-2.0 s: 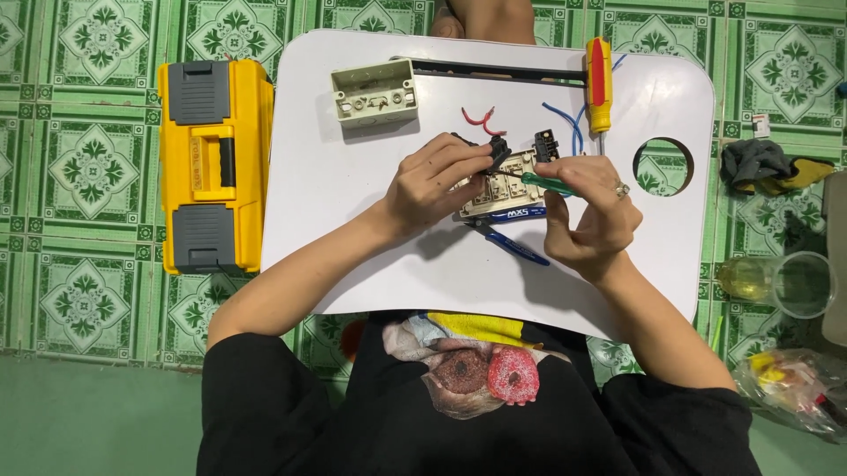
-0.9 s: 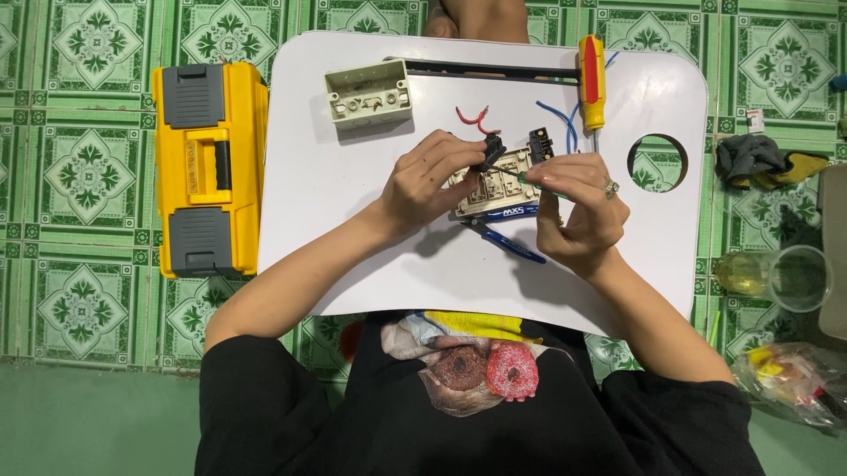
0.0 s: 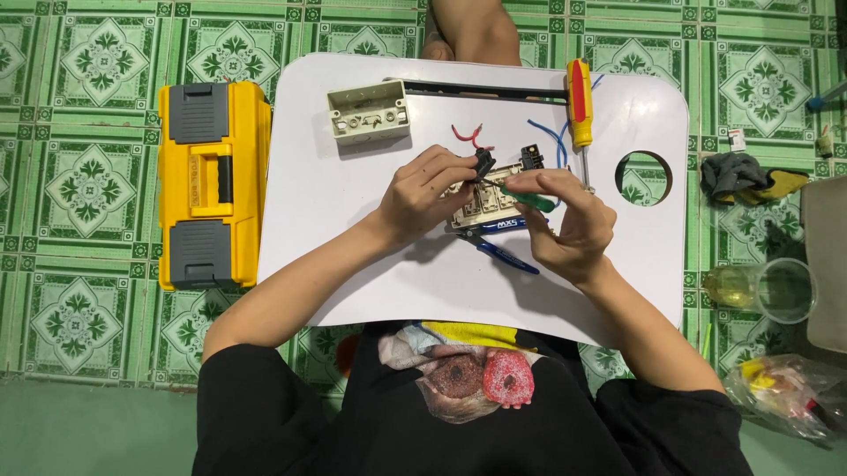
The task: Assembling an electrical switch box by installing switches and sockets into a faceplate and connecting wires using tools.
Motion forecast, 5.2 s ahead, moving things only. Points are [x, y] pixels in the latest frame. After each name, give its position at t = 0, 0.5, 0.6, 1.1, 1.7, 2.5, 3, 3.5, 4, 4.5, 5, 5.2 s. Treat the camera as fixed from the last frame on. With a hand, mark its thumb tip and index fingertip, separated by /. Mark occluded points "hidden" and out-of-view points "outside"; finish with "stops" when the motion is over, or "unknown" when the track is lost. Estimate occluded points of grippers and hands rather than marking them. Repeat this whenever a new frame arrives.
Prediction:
green-handled screwdriver: [520, 198] [514, 196] [515, 199] [518, 197] [540, 203] [554, 195] [526, 201] [518, 210] [529, 204] [532, 193] stops
left hand: [473, 171]/[475, 175] [475, 171]/[479, 177] [474, 172]/[480, 179] [474, 176]/[481, 183] [481, 178]/[476, 183] [483, 182]/[480, 187] [489, 188]/[478, 189] [486, 183]/[484, 184] [481, 192]/[494, 183] [483, 197]/[496, 188] stops
right hand: [514, 199]/[532, 178] [515, 193]/[520, 187] [514, 195]/[519, 193] [516, 199]/[525, 194] [539, 203]/[572, 170] [526, 189]/[522, 162] [490, 199]/[498, 193] [486, 194]/[487, 192] [485, 195]/[492, 196] [487, 201]/[496, 198] stops

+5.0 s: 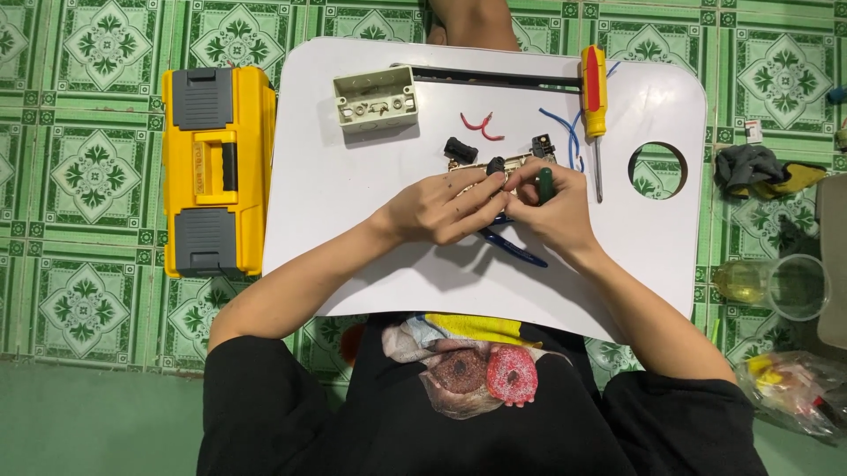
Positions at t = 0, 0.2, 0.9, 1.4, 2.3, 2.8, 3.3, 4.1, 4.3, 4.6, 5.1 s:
green-handled screwdriver: [544, 186] [544, 186] [547, 186] [551, 191] [386, 82] [411, 104] [525, 184] [586, 169] [597, 166] [546, 192] [552, 188]
black switch module: [496, 168] [494, 165] [494, 163] hidden hidden hidden [490, 145] [487, 172] [492, 174] [495, 173] [499, 172]
left hand: [495, 192]/[512, 188] [491, 187]/[509, 186] [491, 182]/[509, 179] [482, 173]/[495, 170] [480, 180]/[496, 167] [468, 172]/[473, 149] [479, 157]/[491, 150] [489, 182]/[497, 164] [494, 187]/[499, 162] [488, 178]/[502, 167] [495, 175]/[501, 150]
right hand: [497, 195]/[508, 191] [498, 194]/[506, 188] [498, 190]/[506, 184] [506, 183]/[507, 183] [398, 89]/[402, 90] [402, 112]/[408, 100] [518, 190]/[508, 167] [588, 165]/[600, 138] [587, 169]/[588, 141] [506, 191]/[513, 166] [505, 187]/[507, 173]

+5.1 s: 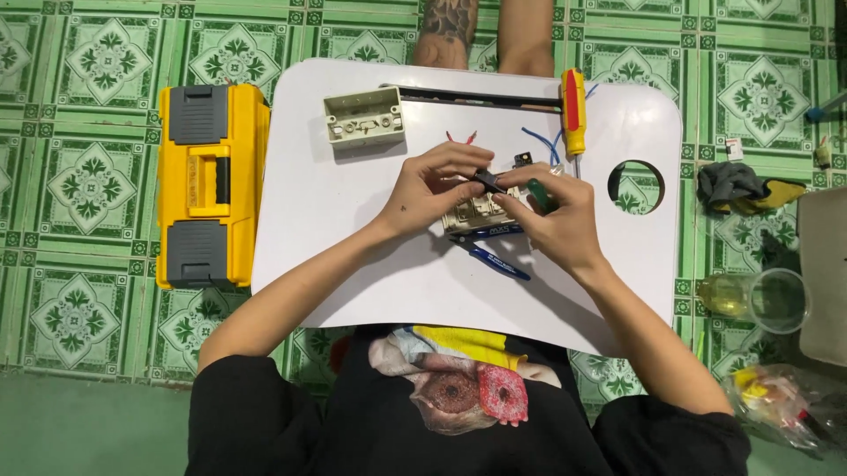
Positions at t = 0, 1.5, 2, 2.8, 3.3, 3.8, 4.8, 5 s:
green-handled screwdriver: [540, 197] [549, 218] [544, 218] [542, 218] [569, 197] [556, 224] [563, 192] [561, 202]
black switch module: [488, 181] [519, 169] [510, 176] [513, 174] [543, 156] [511, 198] [475, 183] [477, 186]
left hand: [484, 184]/[490, 160] [422, 176]/[439, 155] [437, 170]/[438, 156] [484, 225]/[456, 178] [469, 227]/[460, 172] [489, 220]/[486, 172] [472, 187]/[475, 169] [475, 189]/[477, 175]
right hand: [494, 196]/[496, 182] [524, 183]/[524, 181] [520, 187]/[517, 187] [519, 185]/[522, 188] [541, 162]/[556, 165] [507, 208]/[530, 190] [573, 206]/[564, 191] [572, 208]/[564, 196]

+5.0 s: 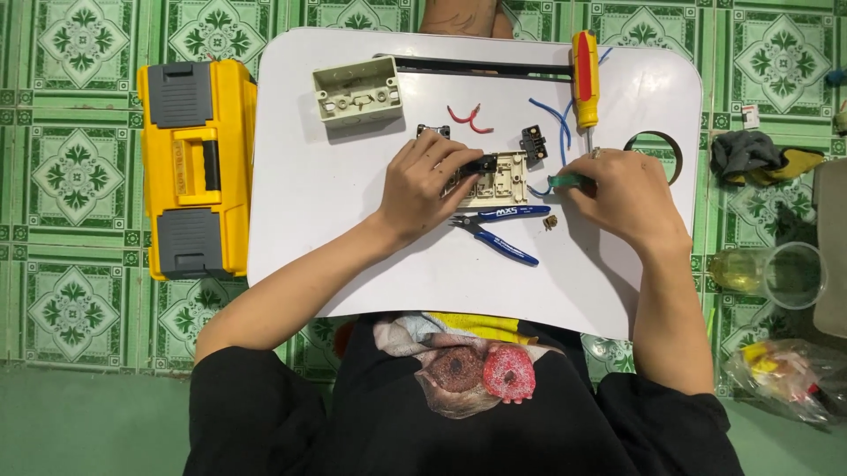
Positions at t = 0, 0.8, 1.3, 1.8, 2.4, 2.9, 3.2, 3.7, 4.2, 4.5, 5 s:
green-handled screwdriver: [566, 181] [526, 208] [553, 193] [560, 186] [553, 202] [566, 204] [561, 203] [560, 206] [547, 216] [542, 218] [553, 207]
black switch module: [479, 165] [500, 195] [519, 164] [527, 154] [507, 171] [512, 179] [508, 181] [506, 183] [496, 188] [495, 188] [504, 184]
small brass terminal: hidden [403, 162] hidden hidden hidden hidden [471, 177] [476, 176] hidden hidden hidden
left hand: [477, 169]/[479, 155] [487, 190]/[492, 183] [427, 132]/[450, 121] [412, 131]/[424, 129] [450, 174]/[460, 174] [474, 178]/[482, 170] [473, 183]/[475, 168] [471, 175]/[478, 163] [475, 186]/[486, 192] [483, 188]/[486, 190] [485, 184]/[481, 182]
right hand: [579, 187]/[570, 175] [505, 204]/[509, 178] [526, 173]/[530, 153] [534, 167]/[542, 143] [509, 182]/[520, 165] [514, 192]/[527, 171] [511, 191]/[522, 173] [510, 191]/[518, 175] [504, 199]/[510, 186] [500, 202]/[506, 186] [506, 197]/[513, 176]

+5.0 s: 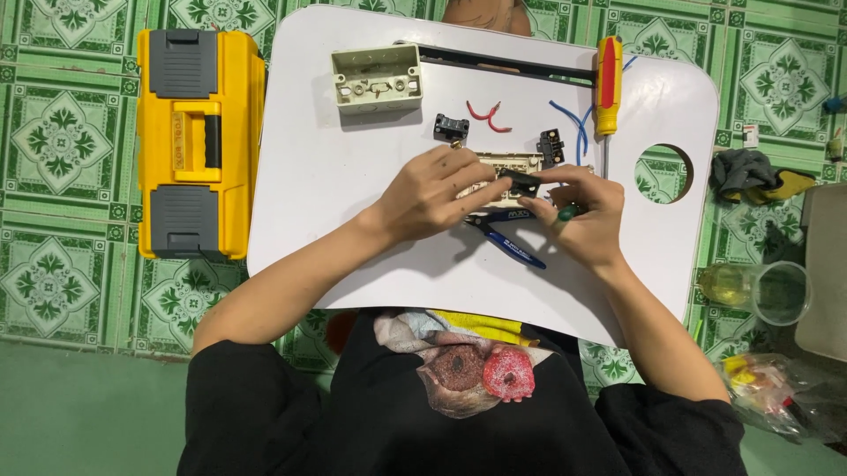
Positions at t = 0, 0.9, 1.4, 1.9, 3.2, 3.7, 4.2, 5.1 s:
black switch module: [520, 184] [533, 167] [512, 180] [518, 173] [516, 180] [514, 187] [518, 197] [520, 197]
small brass terminal: [457, 144] [452, 151] hidden hidden [491, 194] [508, 202] hidden hidden
left hand: [502, 183]/[497, 180] [457, 150]/[445, 141] [466, 171]/[462, 176] [470, 191]/[469, 187] [485, 180]/[485, 180] [500, 198]/[501, 198] [510, 203]/[508, 206] [511, 200]/[513, 204]
right hand: [520, 198]/[530, 176] [534, 181]/[549, 162] [513, 193]/[526, 171] [519, 187]/[533, 164] [521, 188]/[528, 168] [516, 202]/[522, 183] [507, 210]/[517, 188] [510, 210]/[517, 190]

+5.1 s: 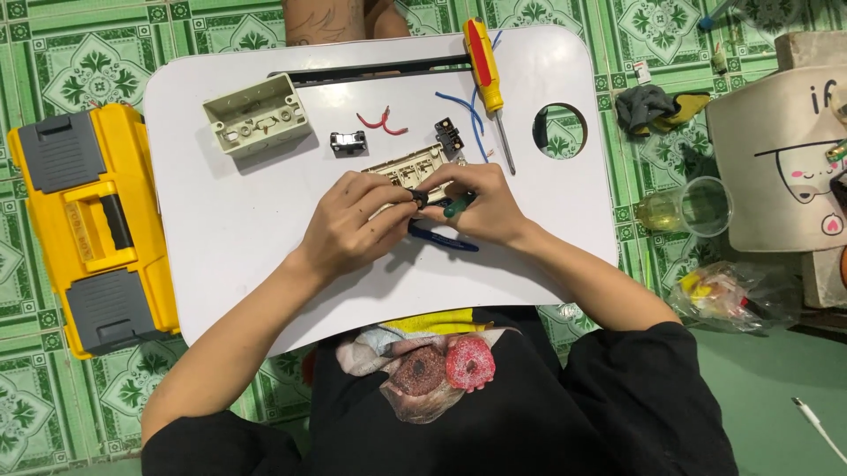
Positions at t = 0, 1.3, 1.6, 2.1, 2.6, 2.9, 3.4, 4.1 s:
green-handled screwdriver: [455, 205] [466, 194] [462, 189] [470, 152] [452, 153] stops
black switch module: [418, 197] [412, 191] [407, 195] [396, 182] [396, 186] [398, 189] [425, 195] [460, 166]
left hand: [408, 203]/[411, 206] [403, 198]/[414, 190] [401, 201]/[413, 194] [385, 186]/[398, 186] [383, 181]/[394, 184] [389, 184]/[396, 186] [404, 197]/[401, 179] [328, 191]/[318, 186]
right hand: [416, 211]/[415, 191] [421, 205]/[422, 181] [422, 207]/[422, 182] [465, 161]/[447, 158] [463, 157]/[462, 119] [450, 150]/[459, 124] [432, 207]/[430, 195] [460, 171]/[467, 157]

